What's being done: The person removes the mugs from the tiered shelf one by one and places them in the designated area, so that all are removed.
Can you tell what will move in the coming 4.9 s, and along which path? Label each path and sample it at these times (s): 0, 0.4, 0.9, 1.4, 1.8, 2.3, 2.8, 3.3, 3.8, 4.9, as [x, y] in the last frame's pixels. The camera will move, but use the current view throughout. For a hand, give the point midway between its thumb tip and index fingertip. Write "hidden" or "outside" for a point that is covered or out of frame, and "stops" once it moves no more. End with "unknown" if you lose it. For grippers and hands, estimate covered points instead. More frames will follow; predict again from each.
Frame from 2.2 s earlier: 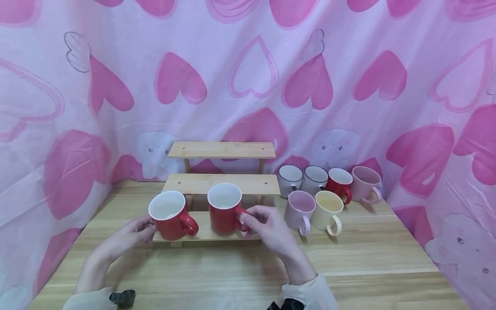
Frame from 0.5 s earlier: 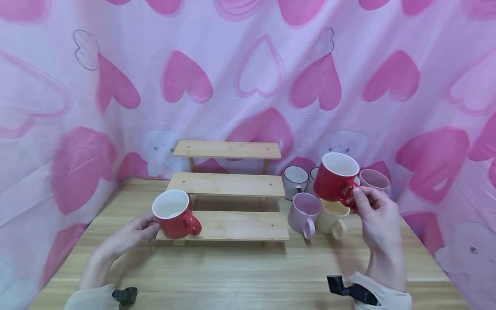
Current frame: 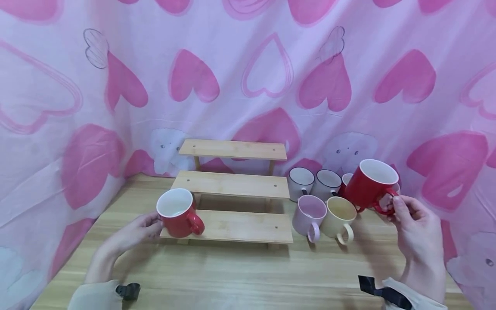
red mug with white interior: [371, 184] [384, 198] [386, 211] [377, 216] [373, 218] [370, 220] stops
right hand: [395, 199] [409, 214] [411, 227] [400, 234] [391, 237] [388, 238] [386, 239] [386, 240] [388, 238] [378, 207]

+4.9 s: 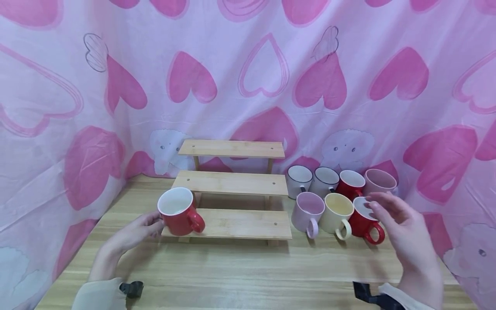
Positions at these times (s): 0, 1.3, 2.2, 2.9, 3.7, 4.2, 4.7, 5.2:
red mug with white interior: [178, 212] [178, 212] [178, 211] [176, 213] [206, 203] [252, 206] [312, 197] [370, 198]
right hand: [374, 202] [227, 222] [190, 222] [191, 223] [227, 216] [276, 217] [339, 212] [401, 216]

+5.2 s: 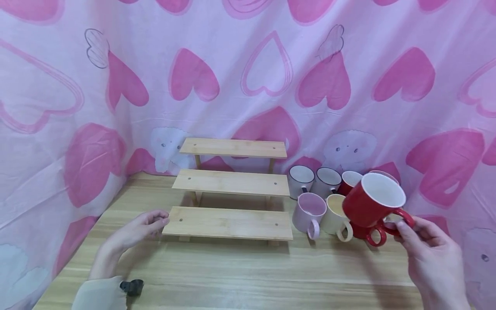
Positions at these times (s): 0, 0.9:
red mug with white interior: [373, 201] [420, 214]
right hand: [404, 219] [449, 233]

